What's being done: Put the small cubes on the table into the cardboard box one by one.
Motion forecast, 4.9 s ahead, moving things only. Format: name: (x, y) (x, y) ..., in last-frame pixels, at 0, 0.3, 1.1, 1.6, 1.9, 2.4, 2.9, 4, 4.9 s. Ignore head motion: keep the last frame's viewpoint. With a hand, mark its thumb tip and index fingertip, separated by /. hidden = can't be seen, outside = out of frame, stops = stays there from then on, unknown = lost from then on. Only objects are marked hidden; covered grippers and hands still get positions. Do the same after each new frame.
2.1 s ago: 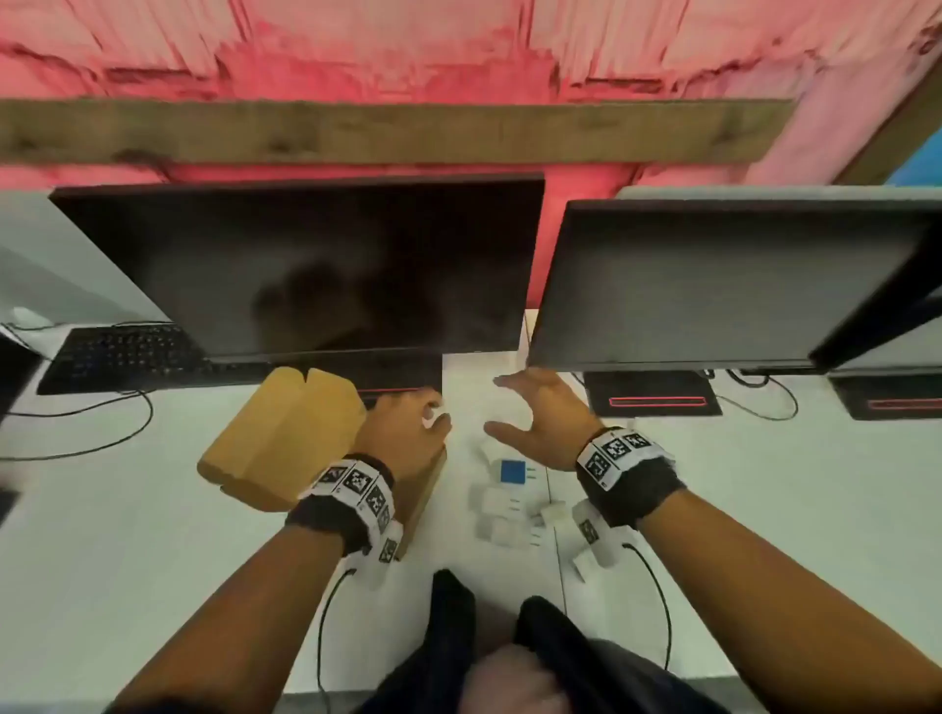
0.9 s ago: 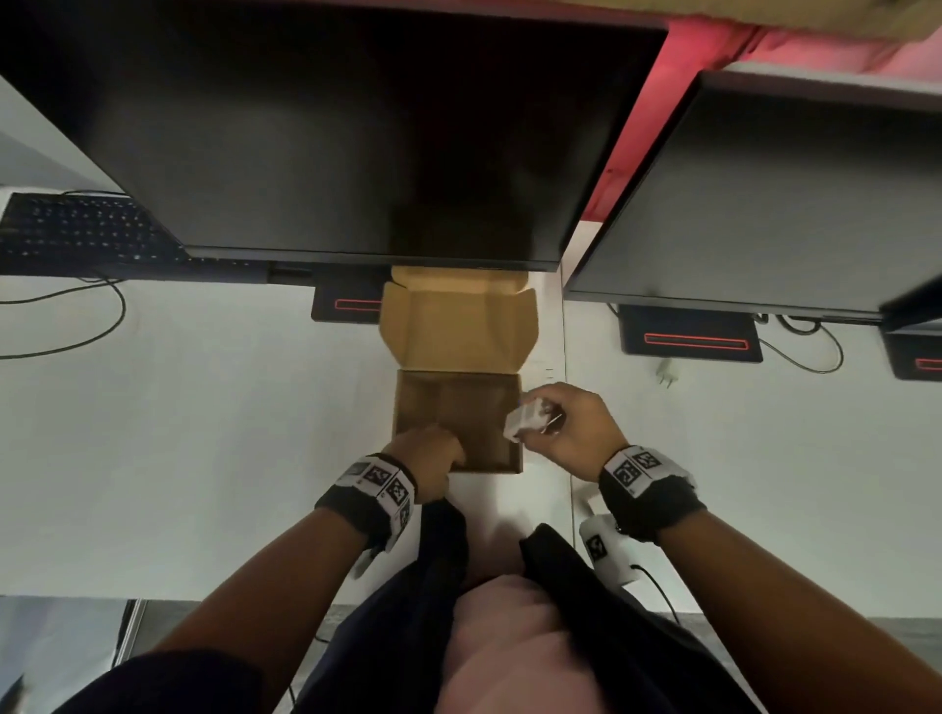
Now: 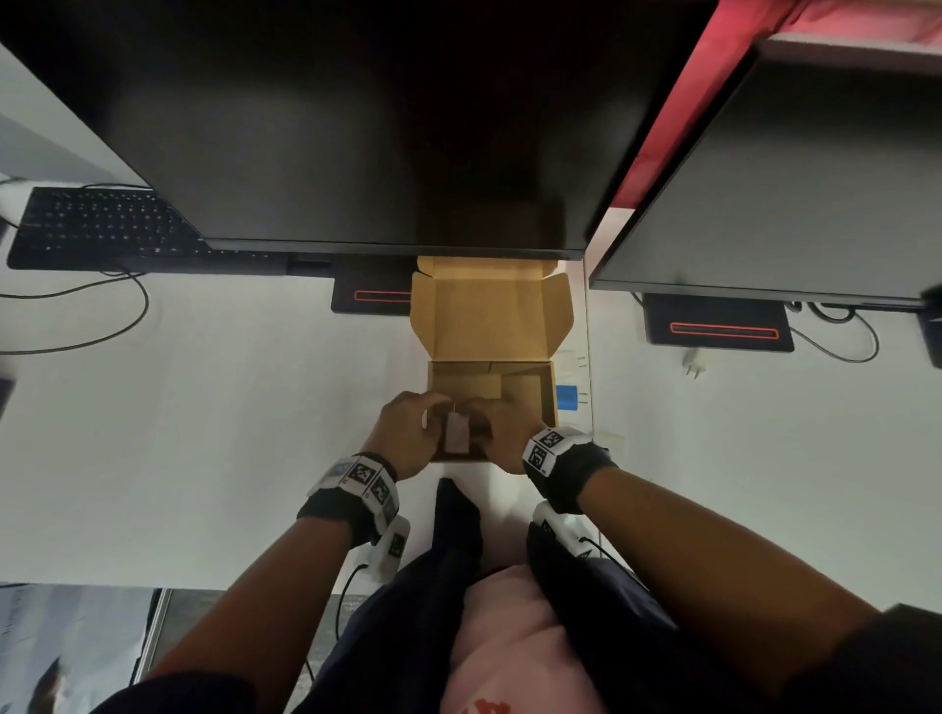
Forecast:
brown cardboard box: (492, 365) (491, 367) (464, 363) (463, 363) (466, 365) (469, 365) (475, 369) stops
blue cube charger: (567, 397) (567, 397) (567, 397) (567, 397) (567, 397) (567, 397) (567, 397) (515, 393) (497, 444)
white cube charger: (458, 431) (449, 442) (434, 436) (434, 436) (438, 440) stops
white cube charger: hidden hidden (566, 439) (537, 386) (473, 419) (468, 431) (468, 435) stops
left hand: (439, 417)/(451, 404) (446, 427)/(446, 442) (432, 432)/(437, 427) (431, 430)/(432, 423) (436, 437)/(433, 410) (441, 439)/(438, 418) (460, 450)/(450, 429) (464, 441)/(446, 422) (462, 443)/(451, 429)
right hand: (479, 436)/(457, 412) (483, 444)/(450, 428) (564, 459)/(567, 423) (525, 408)/(556, 386) (463, 433)/(466, 397) (471, 441)/(474, 427) (477, 443)/(474, 421) (516, 406)/(510, 379) (509, 434)/(502, 431)

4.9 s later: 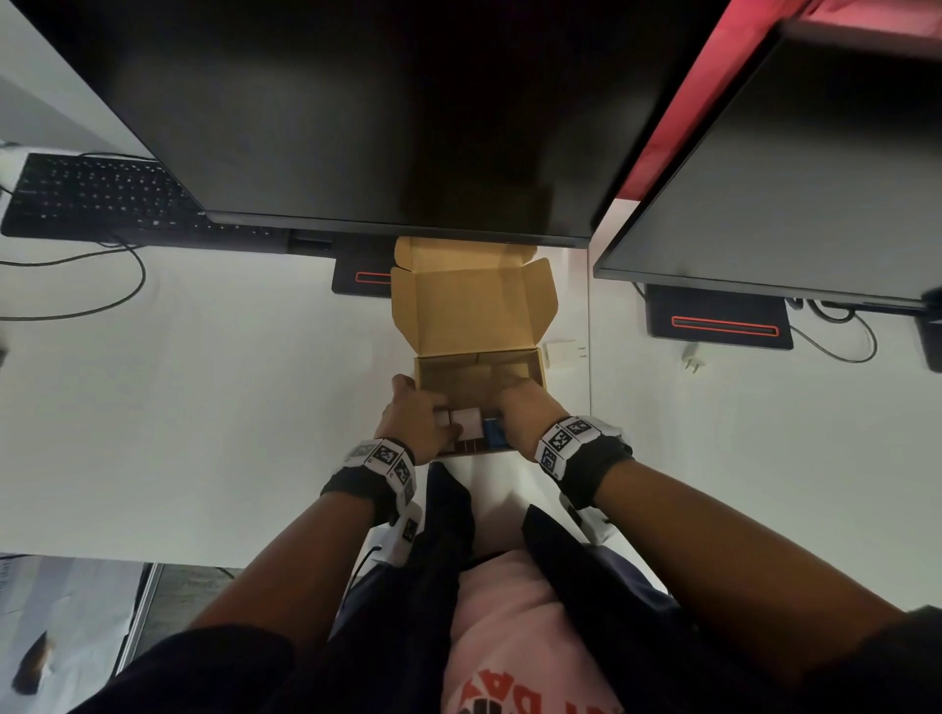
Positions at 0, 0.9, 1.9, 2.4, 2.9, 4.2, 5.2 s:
white cube charger: hidden (598, 434) (547, 428) (520, 425) stops
white cube charger: (619, 488) (619, 488) (619, 488) (619, 488) (619, 488) (482, 387) (448, 381)
left hand: (460, 427)/(449, 413) (464, 429)/(452, 412) (466, 429)/(452, 410) (466, 431)/(453, 410) (465, 431)/(452, 408) (432, 409)/(431, 367) (427, 414)/(426, 361)
right hand: (507, 421)/(500, 418) (580, 452)/(582, 414) (522, 419)/(512, 415) (547, 411)/(531, 412) (545, 384)/(540, 370) (473, 368)/(477, 366) (438, 385)/(454, 373)

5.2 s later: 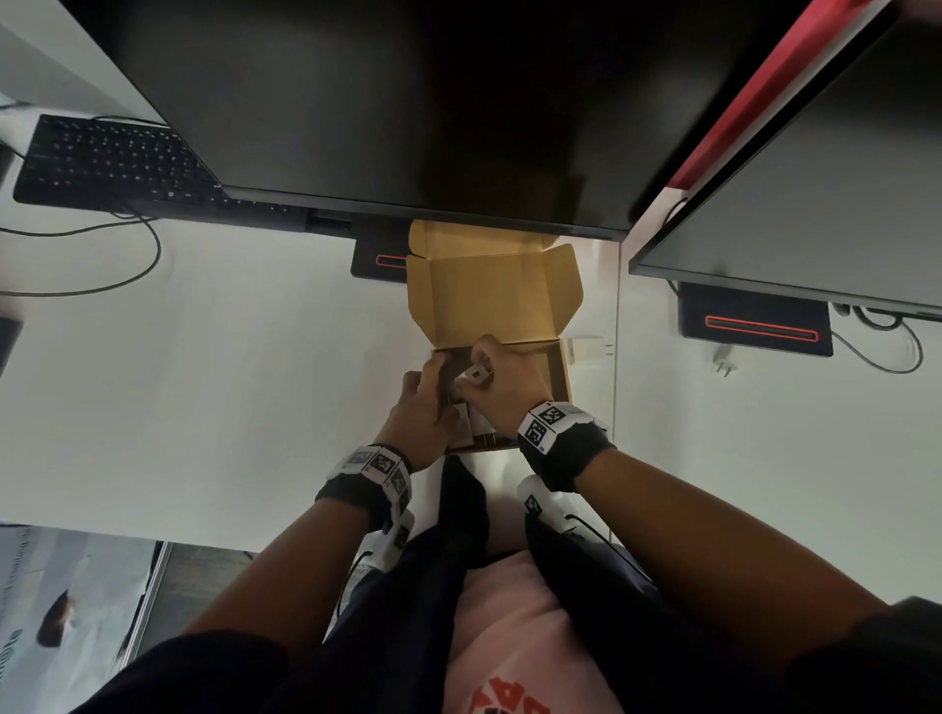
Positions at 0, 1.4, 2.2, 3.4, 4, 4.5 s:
white cube charger: (471, 378) (453, 374) (453, 374) (446, 381) stops
white cube charger: (587, 349) (579, 353) (492, 366) (471, 378) stops
small white plug adapter: (724, 359) (724, 359) (724, 359) (724, 359) (635, 355) (555, 351)
left hand: (446, 408)/(447, 353) (464, 410)/(452, 372) (484, 418)/(454, 368) (481, 418)/(477, 363) (477, 423)/(473, 375) (478, 423)/(477, 374)
right hand: (459, 379)/(476, 367) (584, 379)/(569, 345) (486, 383)/(494, 359) (540, 351)/(535, 358) (708, 376)/(711, 347) (554, 365)/(560, 352)

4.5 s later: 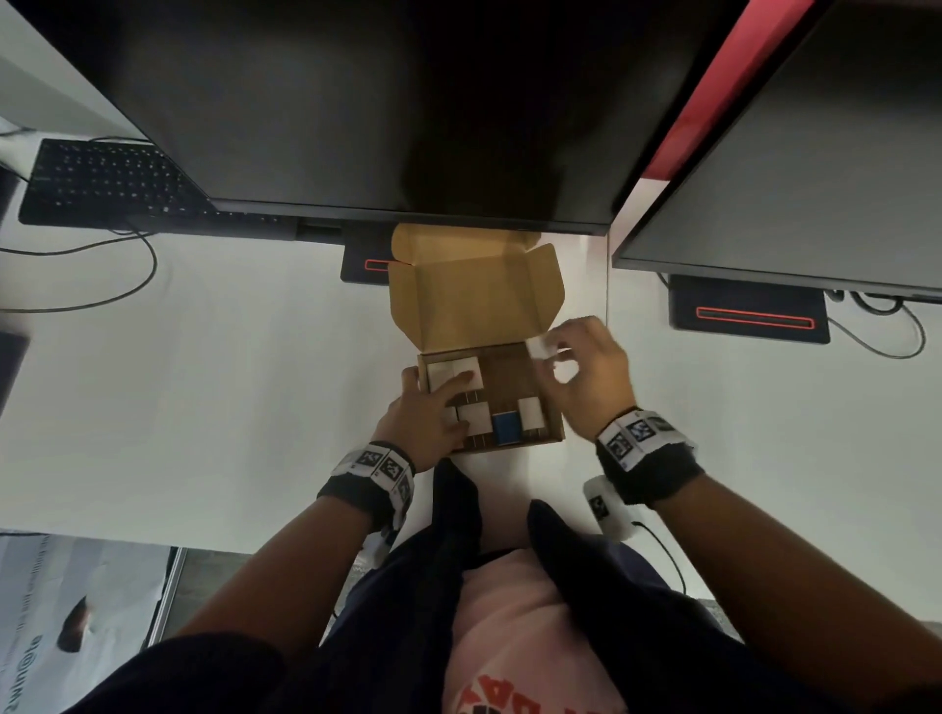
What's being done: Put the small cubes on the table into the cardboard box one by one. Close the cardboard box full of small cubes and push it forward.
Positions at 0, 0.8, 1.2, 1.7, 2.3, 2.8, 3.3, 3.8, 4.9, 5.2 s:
brown cardboard box: (483, 346) (480, 343) (480, 347) (477, 382) (487, 405) (492, 473) (491, 462) (508, 432) (555, 362) (561, 339)
small white plug adapter: (542, 347) (487, 363) (489, 385) (489, 385) (489, 385) hidden hidden hidden hidden hidden
left hand: (467, 422)/(466, 374) (469, 421)/(464, 367) (410, 331)/(382, 304) (379, 322)/(413, 345) (346, 348)/(397, 356) (436, 459)/(429, 425) (435, 442)/(416, 490) (466, 450)/(456, 455) (517, 381)/(500, 352) (532, 373)/(533, 329)
right hand: (539, 361)/(544, 349) (490, 373)/(486, 383) (570, 289)/(587, 289) (567, 295)/(531, 329) (605, 319)/(556, 350) (547, 450)/(543, 424) (547, 446)/(557, 479) (563, 480)/(574, 467) (610, 410)/(621, 403) (606, 396)/(612, 335)

